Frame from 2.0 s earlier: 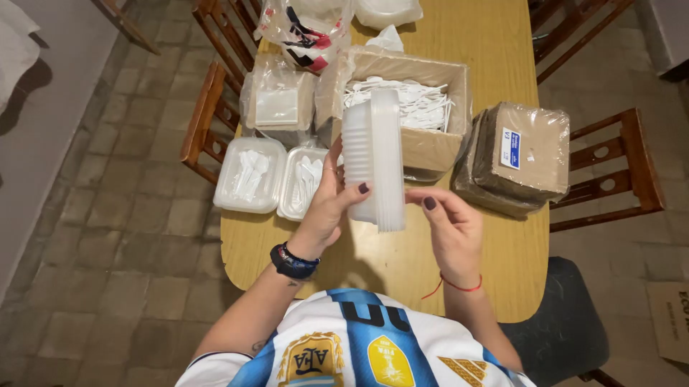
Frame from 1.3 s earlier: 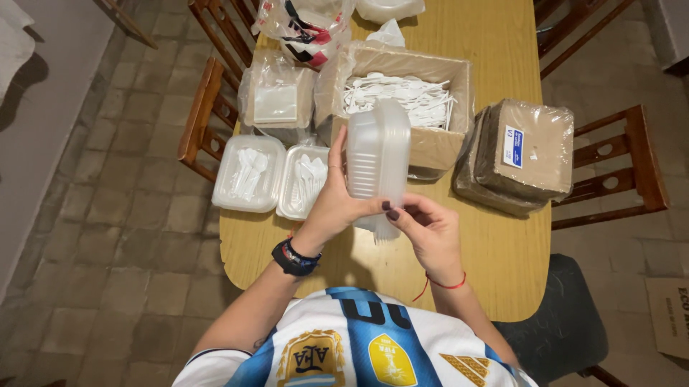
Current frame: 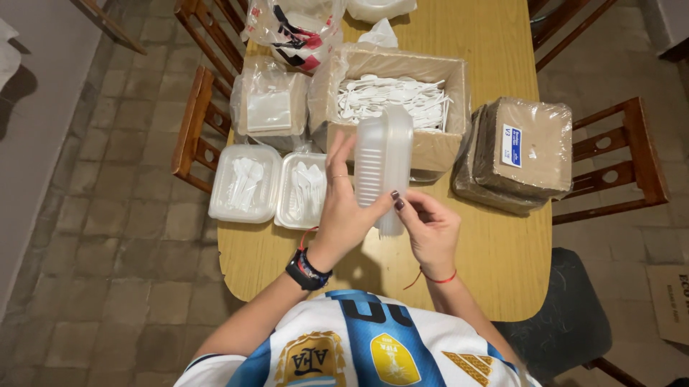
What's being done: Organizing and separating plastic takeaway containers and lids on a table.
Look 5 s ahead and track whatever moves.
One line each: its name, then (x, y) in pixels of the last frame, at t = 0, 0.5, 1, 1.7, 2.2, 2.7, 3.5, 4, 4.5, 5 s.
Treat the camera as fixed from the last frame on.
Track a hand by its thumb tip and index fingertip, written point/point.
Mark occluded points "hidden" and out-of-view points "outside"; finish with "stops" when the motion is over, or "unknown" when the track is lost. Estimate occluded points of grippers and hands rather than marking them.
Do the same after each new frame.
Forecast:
stack of clear plastic containers: (383, 167) (387, 175) (385, 185) (375, 170) (394, 191) (399, 195) (387, 225) (382, 224) (364, 212) (378, 205)
stack of clear plastic containers: hidden hidden hidden hidden hidden hidden hidden (405, 226) (498, 232) (504, 241)
left hand: (392, 193)/(341, 133) (391, 193)/(360, 142) (387, 195)/(361, 149) (359, 161)/(348, 139) (396, 217)/(384, 211) (394, 218)/(385, 219) (390, 213)/(385, 212) (383, 208)/(380, 207) (364, 192)/(357, 195) (373, 187)/(364, 194)
right hand: (399, 203)/(397, 195) (397, 206)/(397, 199) (399, 210)/(399, 205) (401, 239)/(406, 209) (413, 216)/(414, 209) (410, 218)/(413, 218) (400, 218)/(394, 217) (420, 220)/(417, 220) (469, 232)/(473, 237) (463, 233)/(469, 238)

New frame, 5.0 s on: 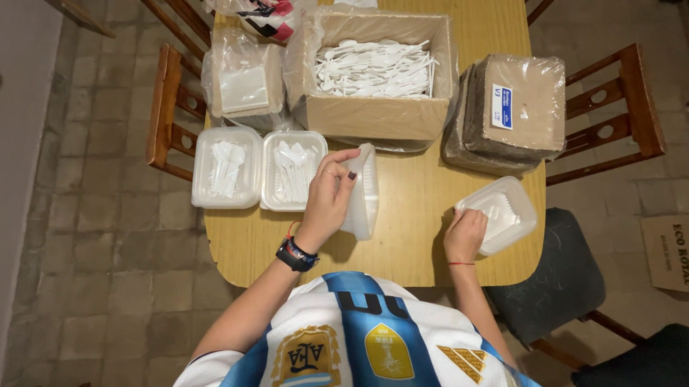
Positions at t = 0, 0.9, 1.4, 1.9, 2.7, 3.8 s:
stack of clear plastic containers: (361, 191) (369, 174) (376, 155) (378, 166) (363, 201) (356, 196)
left hand: (354, 172)/(345, 181) (364, 187)/(359, 191) (372, 203)/(355, 201) (361, 200)/(355, 202) (360, 212)/(354, 215) (367, 220)/(360, 224)
right hand: (457, 210)/(462, 215) (369, 215)/(369, 197) (367, 222)/(370, 202) (366, 226)/(366, 205) (372, 217)/(366, 215) (376, 218)/(370, 221)

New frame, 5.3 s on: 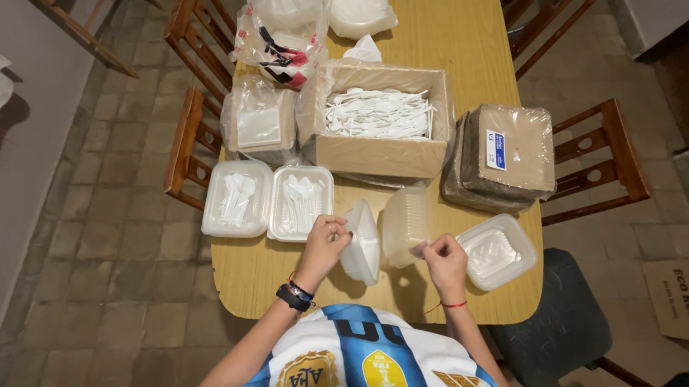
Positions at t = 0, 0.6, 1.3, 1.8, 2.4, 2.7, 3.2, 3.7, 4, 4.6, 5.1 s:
stack of clear plastic containers: (361, 243) (376, 251) (409, 240) (421, 246) (432, 241) stops
clear plastic container: (407, 226) (449, 194) (434, 191) (424, 188) (396, 179) (389, 184) (388, 196) (385, 204) (387, 201) (413, 178) (363, 187)
left hand: (348, 236)/(343, 240) (342, 273)/(345, 276) (389, 261)/(379, 267) (407, 260)/(397, 269) (399, 228)/(397, 221) (393, 227)/(390, 224) (392, 224)/(391, 222) (390, 220)/(389, 221) (388, 221)/(389, 221) (374, 222)/(372, 223) (376, 223)/(376, 224)
right hand: (427, 245)/(433, 254) (464, 233)/(489, 214) (449, 233)/(467, 212) (437, 231)/(454, 206) (398, 231)/(408, 200) (390, 237)/(402, 203) (392, 241)/(407, 206) (389, 244)/(398, 213) (389, 243)/(399, 215) (399, 235)/(388, 224) (389, 227)/(387, 219)

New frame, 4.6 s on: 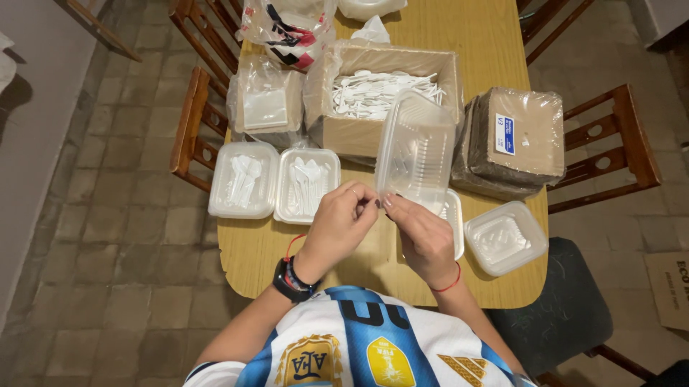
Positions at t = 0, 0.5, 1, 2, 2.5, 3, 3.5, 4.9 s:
stack of clear plastic containers: (433, 224) (433, 224) (433, 224) (433, 224) (433, 224) (433, 224) (430, 222) (494, 221)
clear plastic container: (416, 154) (364, 163) (397, 156) (371, 202) (374, 202) hidden hidden hidden
clear plastic container: hidden hidden (362, 169) (295, 136) (378, 186) (372, 197) (386, 214) (386, 214)
left hand: (374, 200)/(372, 200) (377, 201)/(376, 202) (369, 210)/(369, 212) (260, 196)/(265, 198) (335, 216)/(337, 218) (341, 234)/(346, 243) (346, 233)/(350, 246) (439, 225)/(396, 161)
right hand: (399, 213)/(388, 202) (389, 205)/(387, 197) (433, 181)/(438, 178) (362, 232)/(352, 214) (417, 201)/(416, 190) (399, 207)/(407, 189) (407, 263)/(416, 245) (443, 254)/(442, 237)

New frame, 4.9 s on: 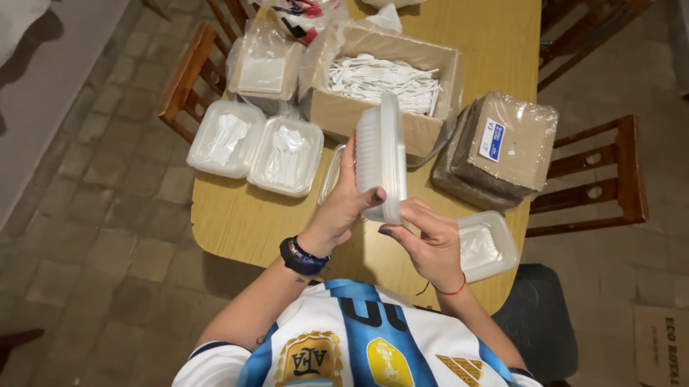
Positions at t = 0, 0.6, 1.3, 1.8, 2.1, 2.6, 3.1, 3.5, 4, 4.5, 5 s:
stack of clear plastic containers: (380, 159) (387, 155) (381, 141) (364, 140) (345, 144) (329, 135) (298, 114) (235, 98) (241, 104) (262, 108) (288, 117)
clear plastic container: hidden hidden hidden (440, 129) (421, 122) (353, 82) hidden (324, 133) (330, 163) (345, 176) (316, 173)
left hand: (378, 195)/(357, 131) (399, 194)/(355, 127) (404, 184)/(339, 122) (385, 184)/(331, 123) (355, 173)/(322, 128) (325, 168)/(308, 128) (282, 158)/(279, 115) (202, 137)/(228, 107) (210, 146)/(231, 111) (230, 148)/(251, 112) (271, 160)/(270, 115)
right hand: (385, 230)/(385, 212) (399, 229)/(403, 205) (411, 203)/(414, 192) (434, 187)/(432, 181) (429, 182)/(429, 167) (397, 186)/(395, 173) (362, 196)/(357, 186) (341, 204)/(332, 189) (335, 216)/(327, 204) (341, 224)/(336, 213) (356, 193)/(360, 185)

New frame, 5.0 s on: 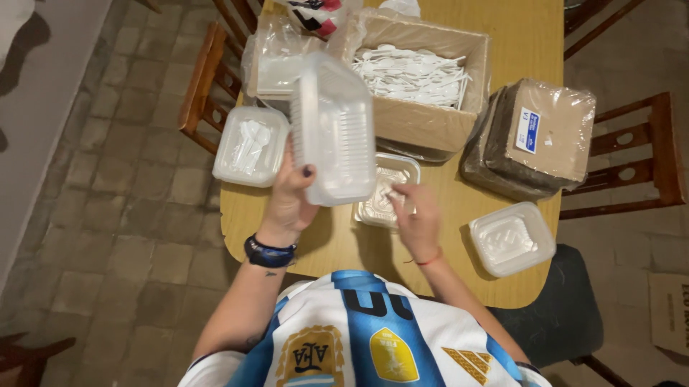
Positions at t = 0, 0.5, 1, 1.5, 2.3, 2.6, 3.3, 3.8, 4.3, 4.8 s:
stack of clear plastic containers: (333, 131) (364, 131) (371, 135) (387, 139) (393, 138) (400, 141) (412, 149) (405, 149) (383, 163) (394, 176)
left hand: (313, 174)/(305, 124) (377, 189)/(335, 106) (384, 192)/(343, 110) (387, 202)/(361, 118) (388, 210)/(364, 124) (401, 214)/(368, 125) (391, 199)/(392, 154) (389, 192)/(387, 150) (404, 195)/(394, 145) (409, 206)/(401, 166)
right hand: (390, 198)/(395, 189) (375, 229)/(388, 200) (382, 222)/(393, 199) (393, 222)/(401, 193) (394, 215)/(402, 196) (399, 215)/(405, 196) (389, 220)/(397, 196) (390, 213)/(393, 194) (401, 207)/(399, 185) (402, 220)/(404, 196)

